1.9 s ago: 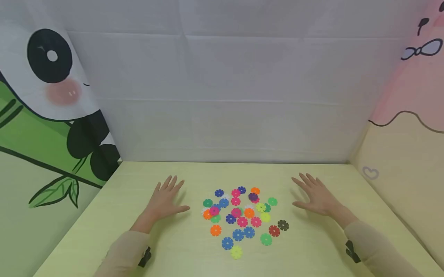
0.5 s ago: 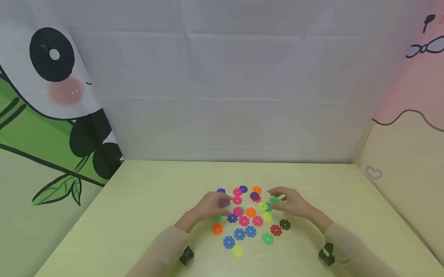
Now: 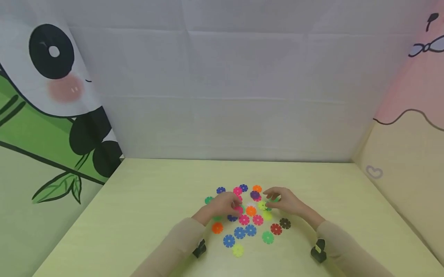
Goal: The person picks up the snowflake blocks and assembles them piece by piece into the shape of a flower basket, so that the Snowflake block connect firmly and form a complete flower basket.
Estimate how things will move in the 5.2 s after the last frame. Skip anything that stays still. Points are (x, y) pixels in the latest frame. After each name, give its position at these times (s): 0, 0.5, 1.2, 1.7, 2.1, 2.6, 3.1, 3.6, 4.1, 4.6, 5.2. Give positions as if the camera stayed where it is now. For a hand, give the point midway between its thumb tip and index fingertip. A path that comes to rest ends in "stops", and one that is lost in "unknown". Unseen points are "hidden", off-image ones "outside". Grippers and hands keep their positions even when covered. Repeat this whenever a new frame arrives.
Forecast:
pink snowflake block: (239, 210) (239, 209) (237, 205) (239, 196) (239, 193) (238, 191) (235, 201) (231, 202) (234, 205) (237, 202) (240, 203)
yellow snowflake block: (263, 205) (263, 205) (260, 200) (250, 193) (248, 192) (246, 192) (238, 197) (236, 197) (237, 201) (239, 197) (240, 197)
yellow snowflake block: (267, 215) (267, 215) (267, 215) (267, 215) (267, 215) (267, 215) (267, 215) (267, 215) (268, 213) (252, 201) (246, 197)
left hand: (235, 209) (236, 209) (233, 201) (234, 193) (234, 190) (234, 192) (228, 197) (226, 200) (226, 202) (230, 198) (232, 198)
right hand: (257, 199) (256, 204) (254, 198) (245, 193) (244, 193) (242, 193) (254, 203) (260, 215) (260, 212) (247, 200) (242, 202)

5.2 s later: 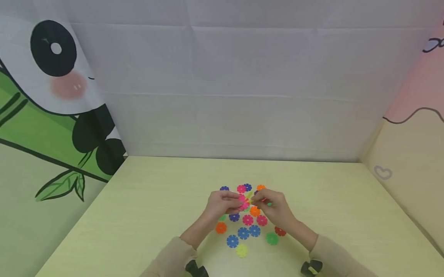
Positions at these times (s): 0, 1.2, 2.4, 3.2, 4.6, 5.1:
pink snowflake block: (243, 203) (233, 204) (239, 200) (240, 202) (229, 200) (234, 199)
yellow snowflake block: (243, 197) (234, 198) (239, 192) (241, 193) (227, 190) (233, 192)
yellow snowflake block: (250, 198) (239, 198) (244, 193) (245, 194) (234, 193) (238, 192)
dark green snowflake block: hidden (271, 205) (251, 200) (249, 200) (238, 197) (241, 196)
left hand: (235, 198) (225, 201) (232, 195) (233, 196) (222, 196) (225, 195)
right hand: (246, 203) (264, 205) (246, 200) (241, 201) (281, 223) (278, 216)

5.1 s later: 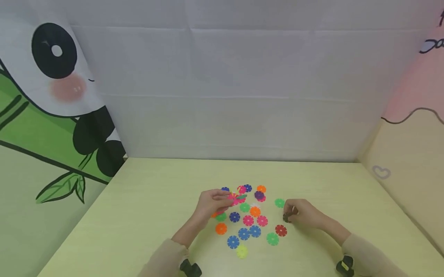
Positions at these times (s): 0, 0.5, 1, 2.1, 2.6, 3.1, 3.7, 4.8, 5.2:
pink snowflake block: (234, 199) (244, 195) (243, 194) (245, 207) (235, 206) (233, 206) (243, 201) (244, 197) (247, 207)
yellow snowflake block: (234, 192) (241, 187) (240, 187) (239, 199) (228, 198) (223, 198) (235, 193) (236, 190) (237, 203)
yellow snowflake block: (239, 192) (245, 188) (244, 188) (241, 200) (231, 199) (228, 199) (238, 194) (239, 191) (240, 202)
dark green snowflake block: (242, 197) (252, 189) (251, 189) (247, 197) (236, 196) (234, 195) (243, 191) (243, 188) (241, 198)
dark brown snowflake block: (287, 218) (256, 195) (253, 194) (252, 202) (241, 202) (240, 201) (249, 193) (250, 189) (248, 197)
red snowflake block: (281, 230) (281, 230) (281, 230) (281, 230) (281, 230) (282, 228) (256, 202) (253, 195) (254, 202)
left hand: (226, 196) (235, 191) (235, 191) (239, 198) (228, 197) (226, 198) (234, 192) (234, 187) (239, 197)
right hand: (279, 216) (252, 197) (245, 196) (247, 202) (266, 221) (273, 229) (250, 203) (246, 197) (247, 202)

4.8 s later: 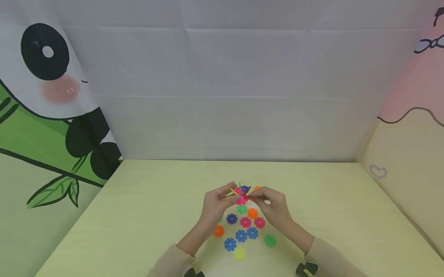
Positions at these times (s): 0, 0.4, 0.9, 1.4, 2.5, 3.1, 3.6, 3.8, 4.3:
pink snowflake block: (241, 199) (244, 209) (234, 210) (235, 211) (243, 207) (241, 212) (236, 213) (236, 213) (238, 209)
yellow snowflake block: (233, 192) (234, 205) (224, 206) (224, 207) (233, 207) hidden hidden hidden hidden
yellow snowflake block: (236, 192) (237, 204) (226, 205) (227, 206) hidden hidden hidden hidden hidden
dark green snowflake block: (240, 189) (238, 200) (229, 201) (228, 201) (236, 199) (233, 206) (227, 207) (227, 207) (229, 203)
dark brown snowflake block: (247, 190) (245, 198) (234, 200) (235, 201) (243, 198) (238, 203) (232, 205) (232, 206) (233, 200)
red snowflake block: (250, 197) (251, 204) (240, 204) (240, 204) (250, 200) (246, 204) (237, 207) (237, 207) (240, 201)
light green snowflake block: (270, 240) (270, 240) (270, 240) (265, 236) (254, 206) (251, 210) (243, 210) (243, 210) (245, 206)
pink snowflake block: (259, 222) (259, 222) (259, 222) (259, 222) (259, 222) (259, 222) (259, 222) (259, 221) (254, 209)
left hand: (231, 189) (235, 199) (226, 202) (227, 202) (235, 198) (233, 203) (229, 205) (229, 205) (229, 199)
right hand: (242, 198) (244, 204) (262, 238) (261, 232) (246, 207) (249, 211) (250, 220) (251, 220) (247, 209)

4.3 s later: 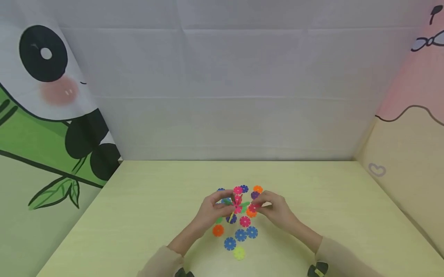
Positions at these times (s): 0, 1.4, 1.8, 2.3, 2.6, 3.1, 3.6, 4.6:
pink snowflake block: (237, 208) (245, 199) (245, 199) (242, 205) (235, 205) (234, 204) (235, 199) (238, 202)
dark brown snowflake block: (233, 199) (237, 191) (237, 191) hidden hidden hidden hidden hidden
red snowflake block: (239, 200) (243, 189) (243, 190) hidden hidden hidden hidden hidden
light green snowflake block: (245, 205) (251, 191) (251, 191) (246, 196) (238, 197) hidden hidden hidden
pink snowflake block: (253, 208) (253, 197) (252, 197) (250, 203) (243, 204) (242, 203) (243, 197) (243, 198)
light green snowflake block: (277, 202) (277, 202) (277, 202) (277, 202) (277, 202) (277, 202) (261, 198) (246, 207)
right hand: (247, 208) (246, 198) (245, 199) (246, 200) (264, 193) (269, 202) (254, 197) (237, 207)

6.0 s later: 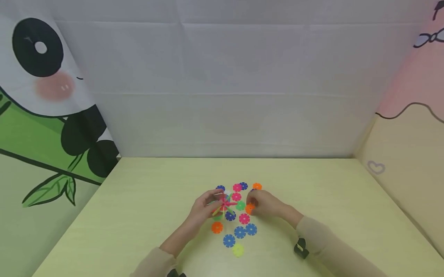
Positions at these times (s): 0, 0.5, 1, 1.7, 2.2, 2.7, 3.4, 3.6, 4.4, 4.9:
orange snowflake block: (250, 208) (247, 189) (242, 196) (236, 194) (238, 191) (232, 193) (231, 190) (229, 189) (233, 187) (235, 186)
white snowflake block: (251, 205) (251, 205) (251, 205) (251, 205) (251, 205) (251, 205) (251, 210) (254, 209) (243, 199) (242, 194)
left hand: (218, 194) (222, 193) (222, 198) (224, 195) (227, 194) (220, 198) (221, 196) (220, 195) (222, 193) (224, 191)
right hand: (243, 208) (239, 188) (235, 194) (231, 193) (233, 190) (245, 202) (246, 209) (248, 209) (237, 197) (235, 194)

